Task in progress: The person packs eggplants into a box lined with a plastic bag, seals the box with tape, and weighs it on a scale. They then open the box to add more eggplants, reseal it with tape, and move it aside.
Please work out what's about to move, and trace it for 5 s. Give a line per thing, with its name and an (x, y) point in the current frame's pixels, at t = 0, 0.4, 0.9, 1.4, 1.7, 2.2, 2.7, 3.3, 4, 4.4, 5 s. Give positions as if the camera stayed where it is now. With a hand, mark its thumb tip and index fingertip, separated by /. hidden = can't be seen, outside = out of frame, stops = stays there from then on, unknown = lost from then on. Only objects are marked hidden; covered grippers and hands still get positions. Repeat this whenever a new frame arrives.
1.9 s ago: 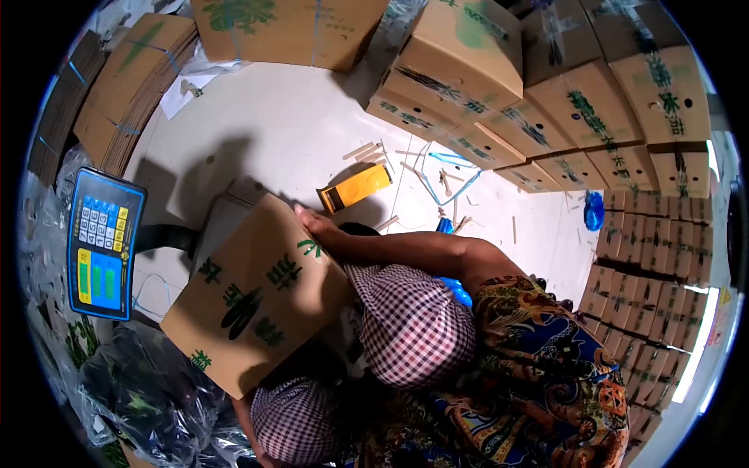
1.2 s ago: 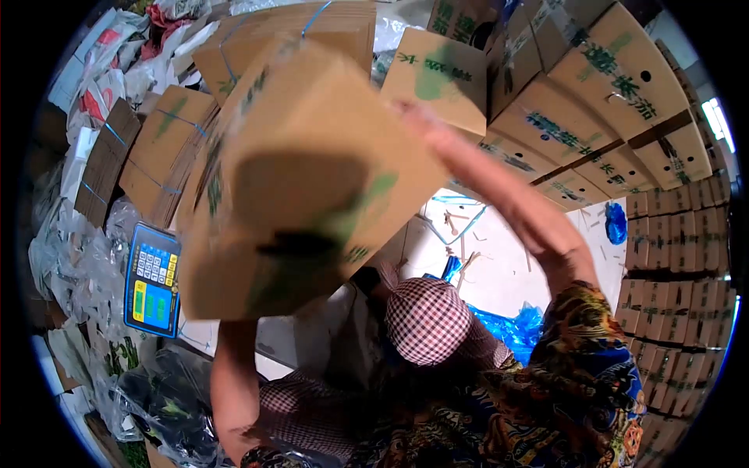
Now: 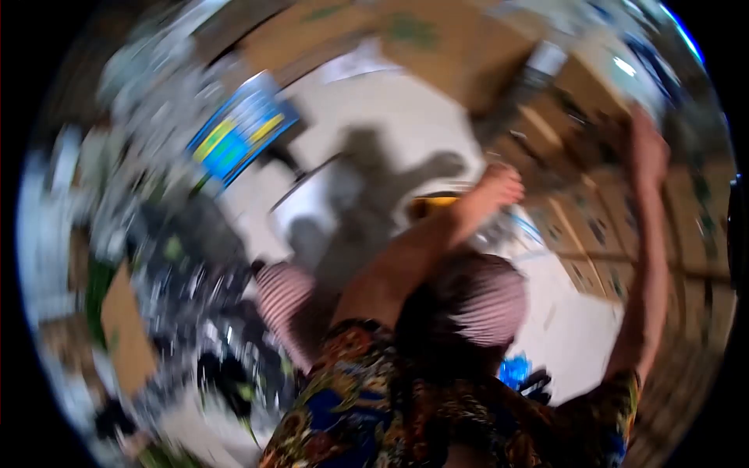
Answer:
empty foldable cardboard box: hidden (114, 360) (123, 351) (111, 353) (148, 351) (154, 312) (178, 257) (169, 223) (171, 192) (56, 237) (215, 380)
flattened cardboard boxes: (126, 328) (126, 328) (123, 341) (113, 337) (161, 319) (164, 294) (159, 305) (130, 347) stops
left hand: (510, 167)/(514, 178) (266, 181)/(269, 176) (146, 365)/(152, 368) (141, 388)/(140, 381) (197, 399)/(189, 388) (208, 379)/(201, 378) (192, 398)/(192, 395) (157, 410)/(160, 406) (179, 220)/(178, 221) (94, 306)/(92, 297) (147, 314)/(134, 295)
right hand: (628, 128)/(632, 101) (527, 164)/(519, 154) (488, 194)/(483, 190) (456, 183)/(448, 177) (221, 308)/(201, 280) (189, 376)/(181, 315) (237, 293)/(220, 269) (255, 291)/(247, 256) (291, 260)/(294, 249) (235, 243)/(212, 220) (382, 324)/(399, 309)

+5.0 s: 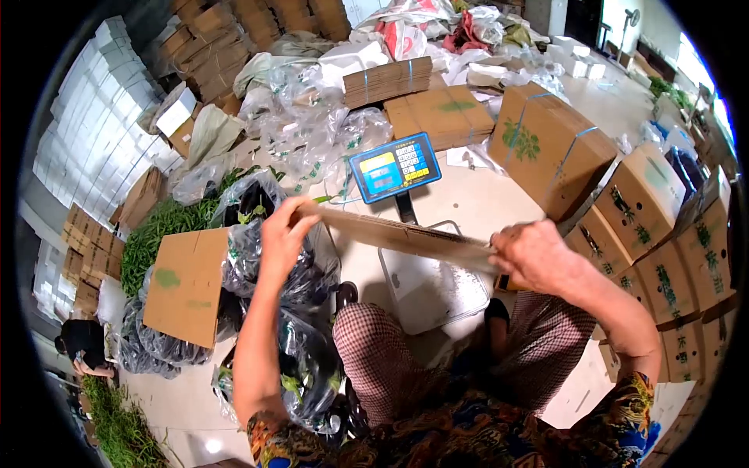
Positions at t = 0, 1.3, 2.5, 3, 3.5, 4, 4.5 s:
empty foldable cardboard box: (398, 236) (433, 242) (438, 240) (434, 253) (442, 253) stops
yellow tape dispenser: (506, 282) (506, 282) (506, 282) (506, 282) (506, 282) (511, 281) (537, 246)
left hand: (311, 216)/(307, 200) (398, 225)/(395, 204) (387, 217)/(386, 218) (373, 203)/(384, 207) (385, 208)/(386, 203) stops
right hand: (497, 254)/(508, 246) (484, 197)/(487, 177) (462, 196)/(467, 179) (445, 270)/(449, 227) (474, 236)/(474, 208) (520, 295)/(522, 274) (531, 259)/(536, 245)

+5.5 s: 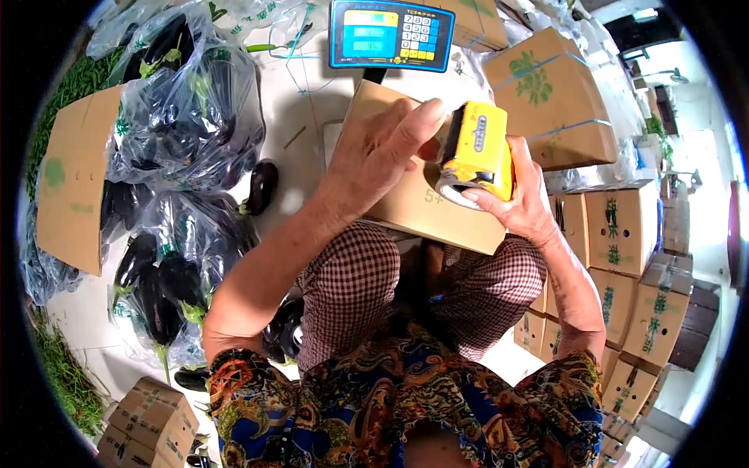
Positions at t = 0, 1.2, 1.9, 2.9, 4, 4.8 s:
empty foldable cardboard box: (415, 175) (415, 175) (415, 175) (392, 169) (424, 173) (444, 177)
yellow tape dispenser: (476, 152) (437, 136) (428, 141) (419, 137) (535, 205) (508, 226)
left hand: (427, 114)/(432, 121) (383, 115)/(390, 118) (262, 115)/(269, 121) (349, 102)/(346, 89) (373, 97)/(366, 73) (390, 92)/(370, 72)
right hand: (468, 195)/(490, 133) (438, 189)/(467, 130) (443, 181)/(469, 129) (439, 170)/(450, 123) (531, 226)/(544, 201) (502, 244)/(514, 225)

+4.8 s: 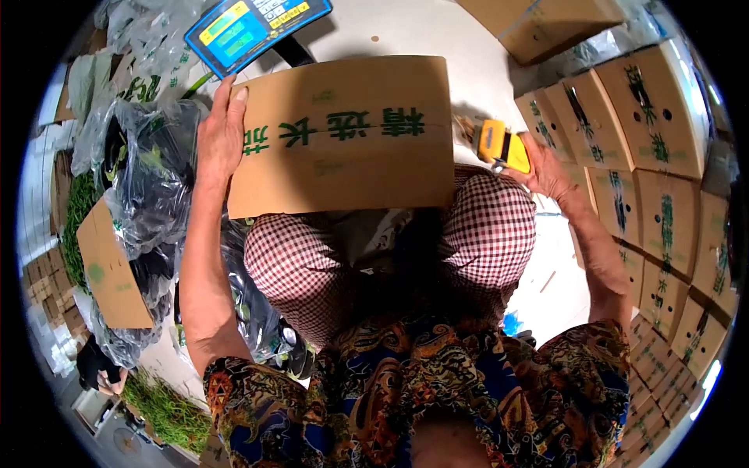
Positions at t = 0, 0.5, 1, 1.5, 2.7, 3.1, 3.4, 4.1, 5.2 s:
empty foldable cardboard box: (345, 135) (357, 129) (377, 110) (322, 132) (330, 151) (337, 145) (345, 149) (394, 168) (394, 168)
yellow tape dispenser: (501, 146) (456, 124) (476, 126) stops
blue plastic liner bag: hidden hidden hidden hidden hidden hidden hidden (504, 313) (497, 280)
left hand: (242, 88)/(232, 76) (243, 89)/(234, 73) (246, 82)/(230, 75) (195, 109)/(209, 117) (275, 137)/(274, 119) (263, 153)/(271, 146) (277, 158)/(273, 149) (257, 214)/(257, 201) (224, 199)/(232, 193)
right hand: (505, 169)/(517, 140) (468, 133)/(462, 120) (449, 56)/(440, 42) (414, 94)/(400, 103) (374, 99)/(404, 74) (421, 94)/(440, 92) (397, 114)/(396, 112) (518, 242)/(525, 238) (516, 257)/(515, 256)

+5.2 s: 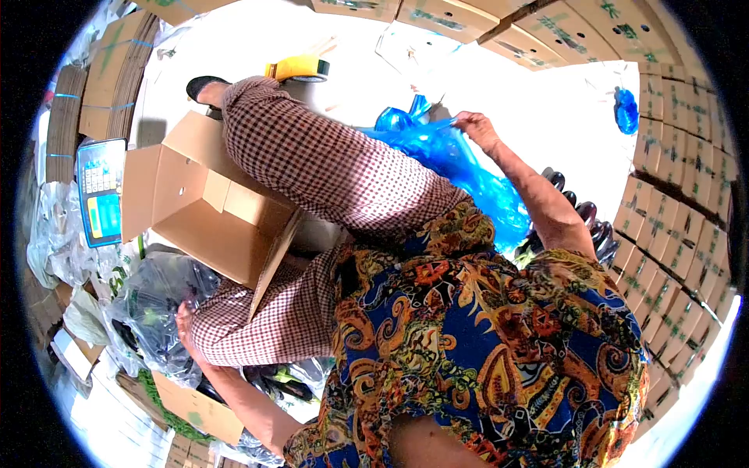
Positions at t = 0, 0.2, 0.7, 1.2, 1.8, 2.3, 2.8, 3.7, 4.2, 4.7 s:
blue plastic liner bag: (451, 164) (446, 151) (368, 129) (113, 354) (137, 329) (113, 299) hidden (120, 406) (139, 370) (154, 367)
left hand: (182, 309)/(187, 300) (158, 309)/(155, 298) (294, 147)/(224, 84) (76, 255)/(71, 230) (76, 398)/(65, 376) (74, 304)/(79, 272) unknown
right hand: (450, 127)/(450, 127) (462, 113)/(463, 117) (419, 65)/(378, 53) (226, 194)/(192, 123) (239, 220)/(227, 201) (191, 206)/(180, 199) (79, 180)/(81, 182) (191, 209)/(180, 161) (126, 227)/(119, 207) (122, 233)/(121, 227)

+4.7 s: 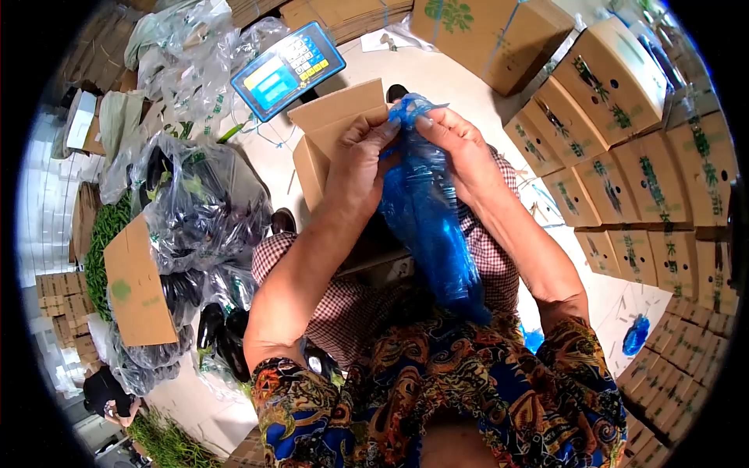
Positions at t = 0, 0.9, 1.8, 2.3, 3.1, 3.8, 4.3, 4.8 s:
blue plastic liner bag: (431, 205) (367, 198) (376, 176) (380, 169) (362, 153) (365, 150) (359, 198) (364, 180)
left hand: (392, 119)/(399, 113) (266, 163)/(267, 164) (272, 120)/(276, 123) (279, 198)/(284, 193) (346, 201)/(359, 168) (346, 188)/(347, 164) (328, 319)/(334, 315) (367, 312)/(376, 295)
right hand: (421, 123)/(418, 119) (455, 137)/(460, 137) (416, 72)/(421, 86) (470, 118)/(467, 115) (431, 132)/(437, 142) (448, 106)/(442, 115) (456, 217)/(462, 219) (466, 210)/(464, 203)

